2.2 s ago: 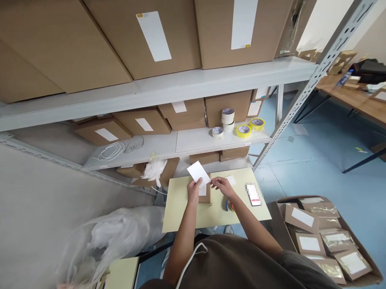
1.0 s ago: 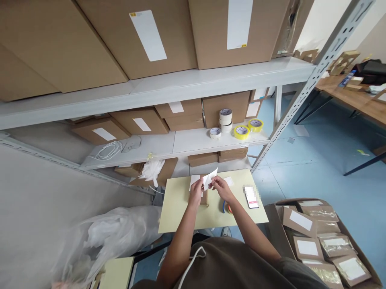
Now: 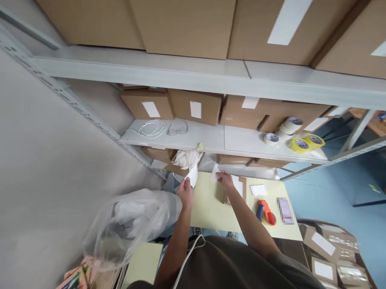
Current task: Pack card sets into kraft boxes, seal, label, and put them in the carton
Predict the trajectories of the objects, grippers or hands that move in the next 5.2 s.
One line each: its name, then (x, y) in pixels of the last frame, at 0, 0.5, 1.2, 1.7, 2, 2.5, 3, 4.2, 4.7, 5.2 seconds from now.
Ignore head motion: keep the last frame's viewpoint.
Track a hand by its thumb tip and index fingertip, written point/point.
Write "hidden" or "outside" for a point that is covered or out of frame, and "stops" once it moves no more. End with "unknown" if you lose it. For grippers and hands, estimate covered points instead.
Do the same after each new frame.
white adhesive label: (192, 176) (208, 181) (227, 187) (232, 192) (232, 190) (231, 191) (229, 186) hidden hidden hidden
small taped kraft box: (236, 190) (236, 190) (236, 190) (236, 190) (236, 190) (236, 190) (230, 187) (316, 230) outside outside
label backing paper: (215, 170) (202, 160) hidden hidden hidden hidden hidden hidden hidden hidden
right hand: (217, 173)/(220, 173) (200, 156)/(202, 159) (231, 193)/(231, 197) (235, 198)/(236, 195) (235, 199)/(236, 197) (236, 201)/(234, 194) (246, 208)/(247, 203) (341, 258)/(340, 253) unknown

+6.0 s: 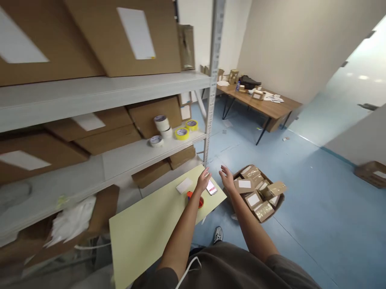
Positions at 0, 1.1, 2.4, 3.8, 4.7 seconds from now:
orange and blue tape dispenser: (195, 199) (197, 202) (147, 200) (141, 158) (145, 156)
left hand: (211, 173)/(209, 168) (180, 223)/(179, 221) (123, 211)/(131, 207) (90, 234)/(68, 231) outside
right hand: (220, 171)/(220, 166) (192, 210)/(195, 207) (143, 215)/(148, 205) (139, 162)/(141, 158) (91, 287)/(83, 286)

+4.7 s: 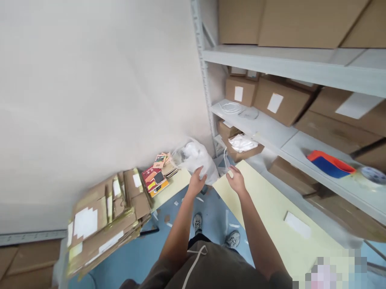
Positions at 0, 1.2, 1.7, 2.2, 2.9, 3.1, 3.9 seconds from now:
pink card set pack: (160, 161) (143, 158) (130, 159) (146, 155) (256, 197) (274, 203) (263, 170)
left hand: (206, 175)/(205, 166) (154, 168)/(155, 167) (147, 167)/(149, 168) (163, 165)/(167, 159) (242, 193)/(246, 183) (254, 195)/(257, 184) (258, 172)/(261, 165)
right hand: (227, 172)/(226, 167) (162, 172)/(159, 167) unknown

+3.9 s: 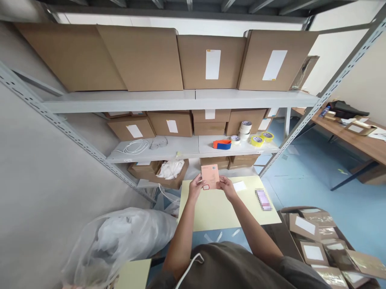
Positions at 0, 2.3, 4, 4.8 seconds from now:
orange and blue tape dispenser: (222, 144) (222, 144) (214, 154) (235, 185)
pink card set pack: (210, 177) (187, 187) (190, 191) (190, 191)
left hand: (206, 180)/(202, 173) (192, 194)/(190, 188) (203, 176)/(201, 171) (213, 199)/(212, 195)
right hand: (217, 182)/(215, 176) (197, 194)/(197, 188) (218, 158)/(217, 155) unknown

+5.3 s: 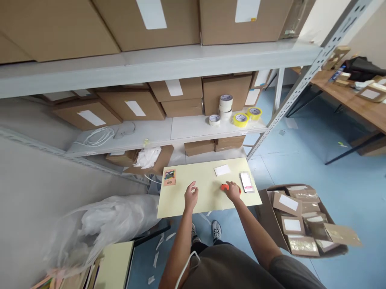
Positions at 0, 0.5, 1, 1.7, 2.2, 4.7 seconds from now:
clear plastic wrap sheet: hidden hidden hidden hidden (101, 230) (189, 193)
left hand: (197, 188)/(196, 182) (164, 216)/(159, 211) (103, 288)/(98, 280) outside/(69, 286) (70, 277)/(75, 271) (177, 191)/(179, 186)
right hand: (226, 188)/(225, 183) (182, 192)/(181, 184) (127, 248)/(125, 237) (98, 249)/(98, 240) (103, 235)/(106, 235) (209, 191)/(208, 191)

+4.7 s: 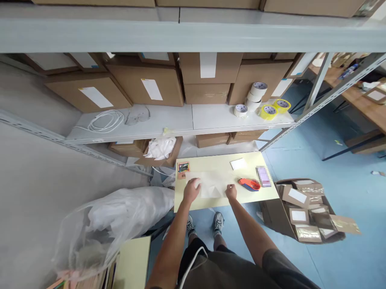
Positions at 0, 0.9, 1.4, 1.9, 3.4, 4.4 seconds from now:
pink card set pack: (183, 169) (183, 169) (173, 171) (192, 183) stops
left hand: (198, 184)/(200, 179) (186, 183)/(183, 176) (172, 179)/(173, 177) unknown
right hand: (229, 183)/(226, 183) (204, 182)/(204, 175) (180, 181)/(177, 175) (194, 184)/(197, 186) (261, 178)/(263, 172) (227, 181)/(227, 174)

